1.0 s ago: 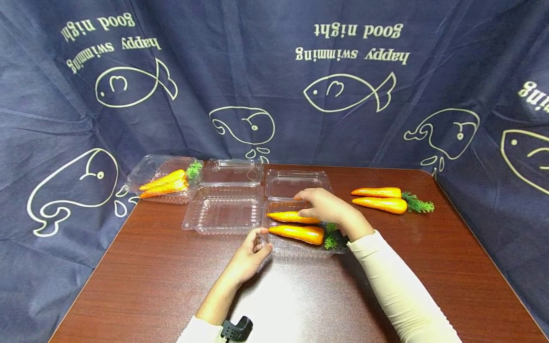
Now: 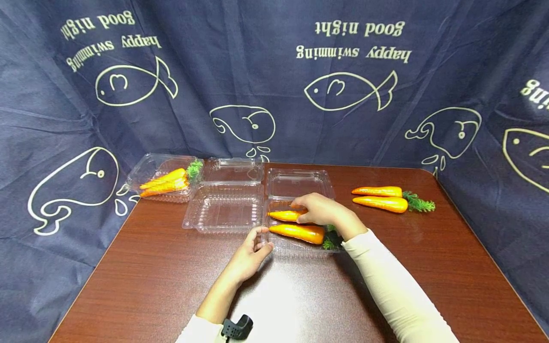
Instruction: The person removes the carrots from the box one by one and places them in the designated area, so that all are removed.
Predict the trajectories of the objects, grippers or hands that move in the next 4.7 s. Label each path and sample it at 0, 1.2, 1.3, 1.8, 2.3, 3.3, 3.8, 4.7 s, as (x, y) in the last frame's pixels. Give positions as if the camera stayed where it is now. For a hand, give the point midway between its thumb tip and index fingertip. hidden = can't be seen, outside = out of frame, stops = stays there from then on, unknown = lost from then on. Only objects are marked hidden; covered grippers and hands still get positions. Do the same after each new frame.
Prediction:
orange carrot with green top: (295, 216) (295, 218) (295, 218) (297, 212) (302, 205) (345, 204) (361, 209) (382, 211)
right hand: (299, 215) (299, 219) (299, 218) (301, 212) (306, 205) (349, 203) (365, 209) (387, 212)

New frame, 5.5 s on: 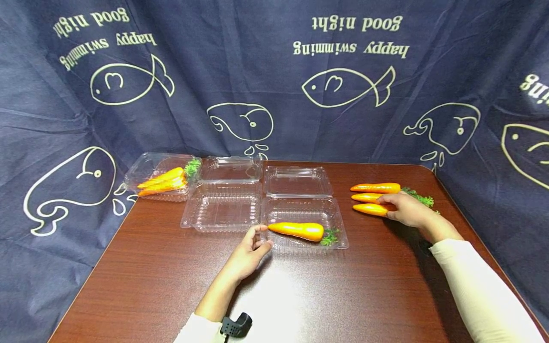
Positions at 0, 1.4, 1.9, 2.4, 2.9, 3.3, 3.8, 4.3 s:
right hand: (387, 210) (366, 198) (350, 197) (326, 204) (305, 214) (294, 219) (292, 226) (294, 231)

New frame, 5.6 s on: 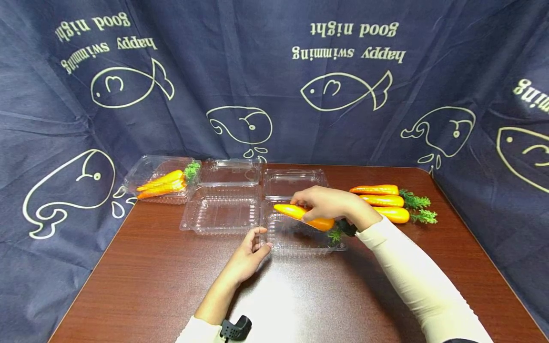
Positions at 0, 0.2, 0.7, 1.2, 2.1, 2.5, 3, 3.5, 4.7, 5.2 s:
orange carrot with green top: (307, 217) (314, 214) (335, 215) (353, 216) (380, 224) (383, 225) (383, 224) (384, 225) (391, 225) (391, 225)
left hand: (274, 239) (274, 239) (274, 238) (274, 238) (274, 239) (274, 238) (274, 239) (274, 239) (268, 232) (222, 212)
right hand: (303, 216) (311, 213) (331, 212) (348, 213) (376, 222) (381, 227) (380, 228) (383, 226) (339, 217) (338, 215)

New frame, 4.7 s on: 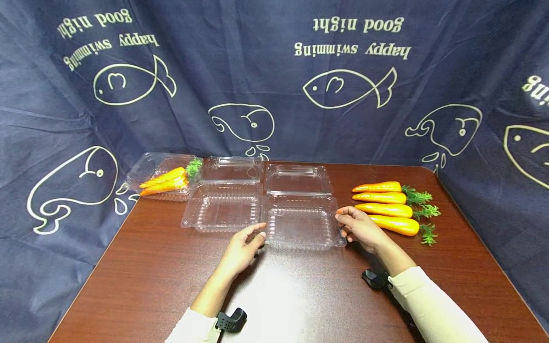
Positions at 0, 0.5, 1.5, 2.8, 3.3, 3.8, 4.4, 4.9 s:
closed clear plastic box of carrots: (164, 177) (164, 177) (163, 177) (154, 188) (147, 200) (139, 212) (127, 232) (122, 244)
left hand: (269, 230) (223, 210) (174, 179) (168, 196) (162, 207) (153, 223) (139, 246) (128, 260)
right hand: (341, 216) (340, 213) (340, 211) (334, 209) stops

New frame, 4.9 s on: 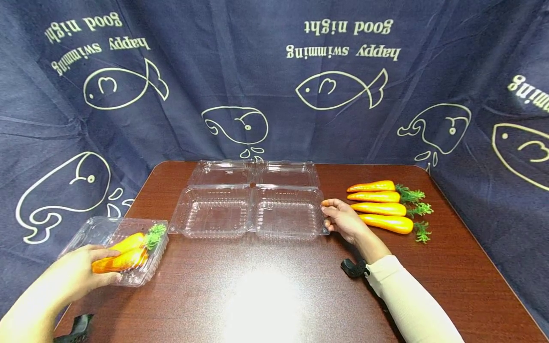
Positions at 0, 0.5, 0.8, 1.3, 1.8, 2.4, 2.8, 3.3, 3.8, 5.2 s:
open clear plastic clamshell box: (287, 199) (286, 199) (285, 199) (276, 198) (270, 197) (263, 197) (255, 197) (248, 197) (240, 196) (229, 196)
open clear plastic clamshell box: (217, 198) (216, 198) (215, 197) (207, 197) (201, 196) (194, 196) (187, 196) (179, 196) (172, 196) (165, 197)
closed clear plastic box of carrots: (116, 250) (112, 260) (115, 263) (128, 261) (148, 261) (169, 263) (182, 263) (195, 263) (201, 264) (230, 265)
left hand: (122, 266) (112, 279) (114, 285) (131, 285) (153, 289) (182, 291) (194, 292) (207, 294) (213, 295) (235, 287)
right hand: (327, 208) (326, 207) (324, 207) (315, 207) (308, 206) (300, 206) (293, 207) (284, 207) (276, 206) (265, 205)

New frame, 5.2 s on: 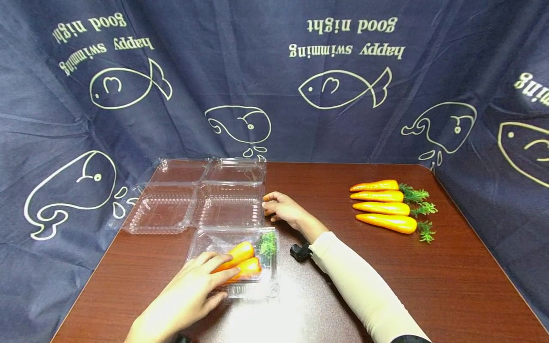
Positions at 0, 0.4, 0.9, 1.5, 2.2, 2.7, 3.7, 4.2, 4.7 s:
closed clear plastic box of carrots: (233, 263) (244, 264) (268, 267) (285, 266) (307, 262) (314, 262) (301, 252) (301, 239) (308, 232)
left hand: (238, 285) (248, 286) (272, 290) (283, 284) (274, 269) (279, 269) (265, 261) (270, 250) (276, 252)
right hand: (268, 203) (283, 209) (296, 232) (311, 233) (331, 229) (337, 228) (326, 218) (328, 210) (352, 204)

